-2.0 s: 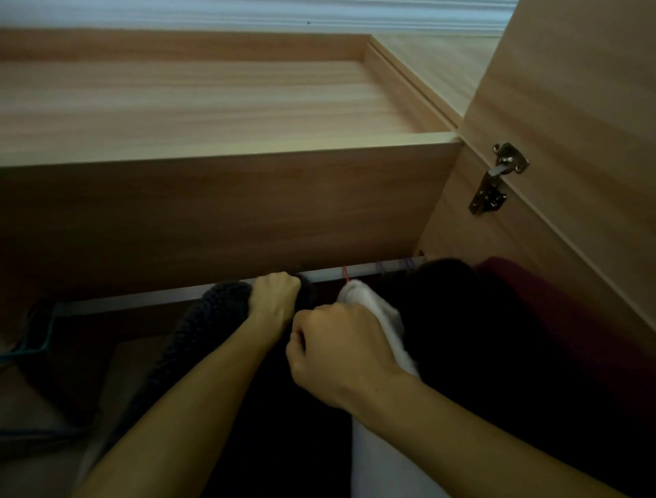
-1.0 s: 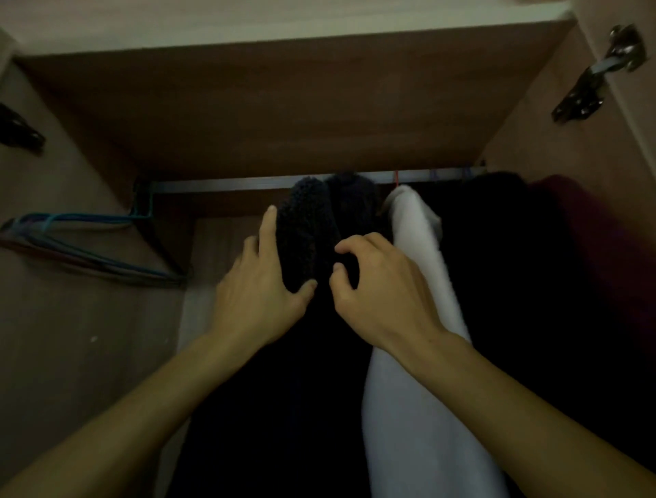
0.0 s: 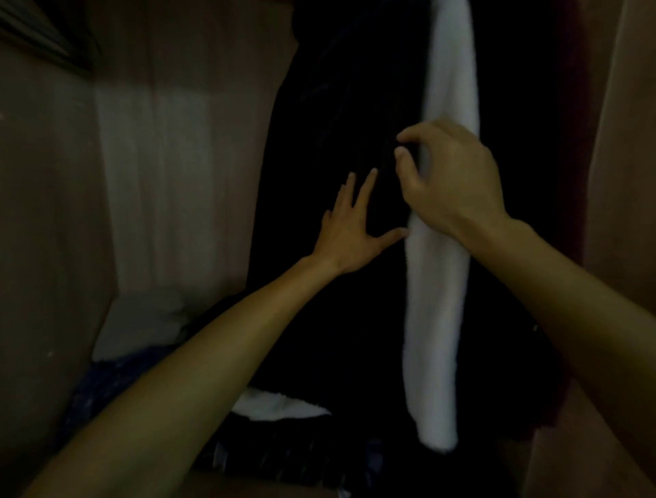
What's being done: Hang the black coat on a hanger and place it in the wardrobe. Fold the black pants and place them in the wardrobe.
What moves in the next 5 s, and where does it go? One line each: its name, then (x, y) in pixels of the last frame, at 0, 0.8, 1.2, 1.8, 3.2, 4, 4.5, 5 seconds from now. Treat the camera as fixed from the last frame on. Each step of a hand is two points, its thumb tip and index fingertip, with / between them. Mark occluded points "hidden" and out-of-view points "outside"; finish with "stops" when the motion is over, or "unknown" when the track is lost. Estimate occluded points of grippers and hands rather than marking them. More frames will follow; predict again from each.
black coat with fleece collar: (333, 175) hidden hidden (339, 198) hidden hidden hidden hidden
right hand: (400, 143)/(401, 131) (429, 199)/(430, 172) (419, 208)/(416, 184) (445, 208)/(428, 178) unknown

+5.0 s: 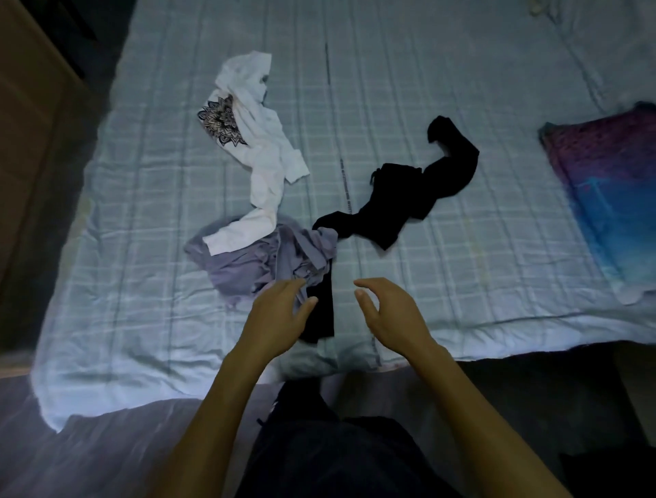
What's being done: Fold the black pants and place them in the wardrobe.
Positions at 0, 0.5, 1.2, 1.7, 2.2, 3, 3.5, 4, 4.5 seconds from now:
black pants: (395, 202) (395, 202) (395, 202) (408, 179) (420, 166) (444, 191) (466, 158) (439, 152) (419, 138)
left hand: (315, 297)/(304, 278) (328, 234)/(324, 225) (392, 244)/(382, 221) (410, 184)/(417, 181) (456, 99)/(451, 115) (457, 142)/(471, 128) (495, 104)/(504, 97) (495, 51)/(481, 23) (438, 52)/(435, 47)
right hand: (358, 291)/(355, 282) (354, 232)/(354, 230) (405, 227)/(401, 226) (413, 209)/(418, 189) (460, 141)/(448, 135) (505, 100)/(492, 98) (491, 165)/(493, 149) (457, 177)/(457, 176) (514, 108)/(508, 104)

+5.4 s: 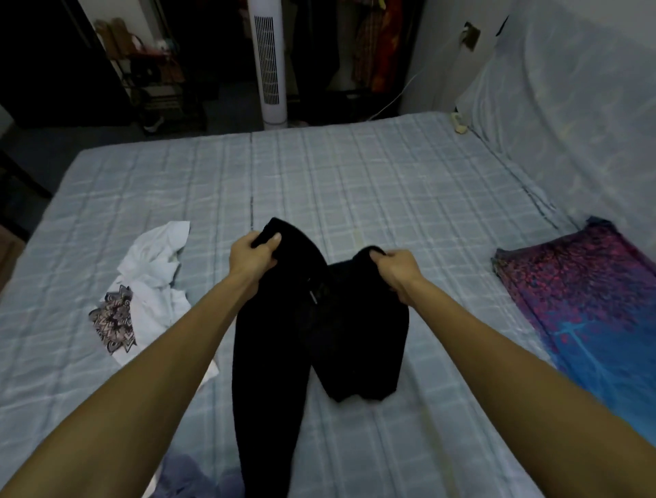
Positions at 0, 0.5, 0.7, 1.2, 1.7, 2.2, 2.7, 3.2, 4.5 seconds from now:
black pants: (308, 329) (308, 127) (303, 88) (310, 405) (322, 488) (314, 473) (316, 456) (332, 460) (288, 471)
left hand: (280, 237)/(278, 242) outside outside (218, 419)/(223, 408) outside outside outside outside outside
right hand: (367, 251)/(370, 262) outside outside (372, 391)/(370, 381) outside outside outside outside outside

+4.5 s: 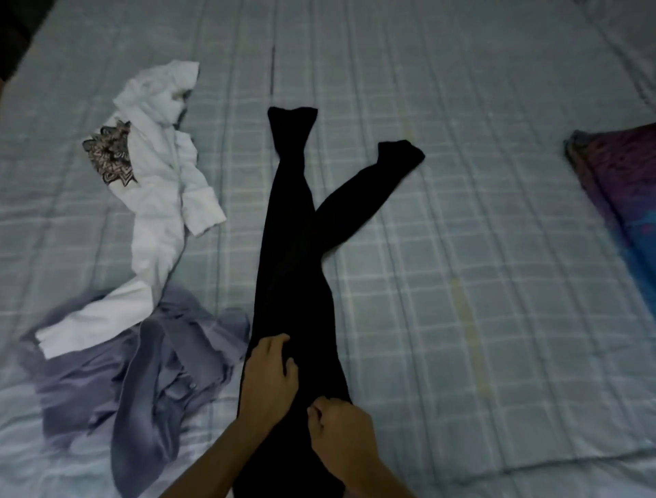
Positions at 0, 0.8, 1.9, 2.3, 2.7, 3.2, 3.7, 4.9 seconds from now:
black pants: (297, 308) (296, 246) (283, 211) (285, 218) (295, 251) (294, 268) (295, 293) (293, 337)
left hand: (287, 356)/(288, 340) (385, 215)/(371, 188) (279, 124)/(281, 123) (268, 109)/(255, 103) (297, 225)/(296, 220) (296, 402)/(290, 375) outside/(289, 437) (290, 465)/(286, 431)
right hand: (311, 405)/(317, 421) (380, 224)/(374, 225) (284, 175)/(286, 169) (284, 188)/(287, 179) (291, 255)/(297, 244) (308, 397)/(312, 367) (313, 493)/(309, 430) (322, 439)/(336, 400)

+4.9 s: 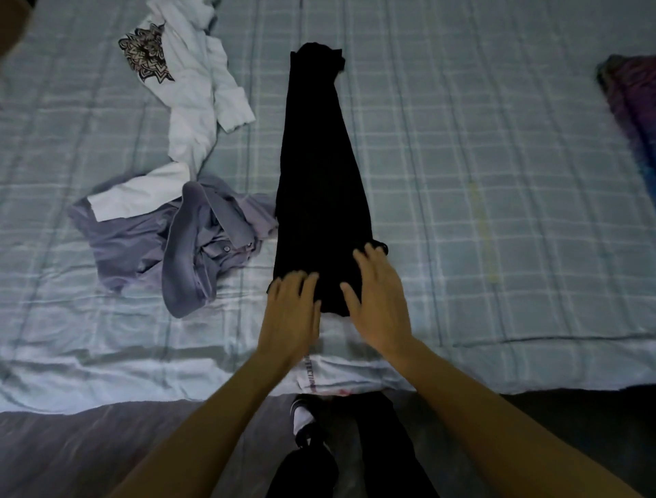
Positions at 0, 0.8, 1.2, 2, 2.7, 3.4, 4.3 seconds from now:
black pants: (323, 190) (324, 196) (320, 270) (315, 226) (305, 272) (302, 224) (296, 184)
left hand: (315, 301)/(312, 276) (299, 310)/(313, 284) (321, 363)/(324, 360) (308, 310)/(309, 265) (300, 299)/(299, 301) (316, 296)/(299, 232) (285, 235)/(288, 189)
right hand: (345, 280)/(359, 251) (355, 315)/(344, 292) (357, 359)/(359, 349) (343, 298)/(331, 263) (337, 288)/(342, 291) (307, 289)/(311, 228) (331, 216)/(309, 180)

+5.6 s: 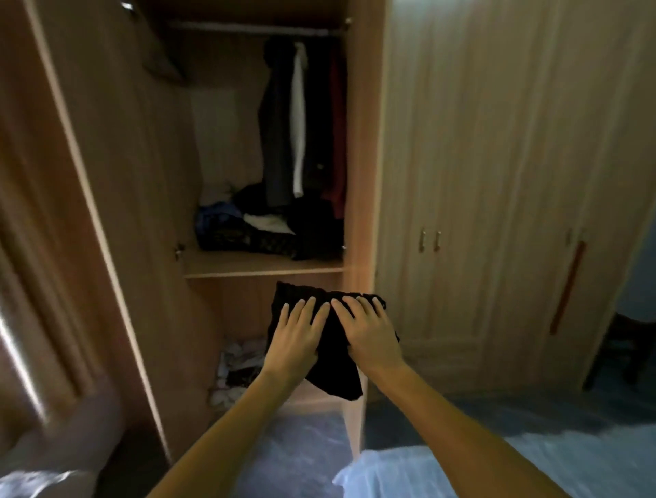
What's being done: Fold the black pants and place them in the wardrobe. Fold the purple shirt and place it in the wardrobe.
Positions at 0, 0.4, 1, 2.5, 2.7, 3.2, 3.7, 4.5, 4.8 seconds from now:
black pants: (328, 334) (258, 314) (234, 276) (220, 255) (219, 257) (219, 257) (219, 257) hidden hidden
left hand: (303, 362)/(321, 314) (231, 325)/(244, 288) (209, 274)/(220, 250) (216, 255)/(212, 251) (213, 247)/(211, 244) (219, 271)/(216, 267) (274, 325)/(273, 316) outside outside
right hand: (347, 333)/(339, 304) (269, 299)/(258, 276) (238, 265)/(229, 245) (223, 251)/(223, 246) (224, 248)/(224, 244) (236, 273)/(240, 272) (295, 333)/(299, 331) outside outside

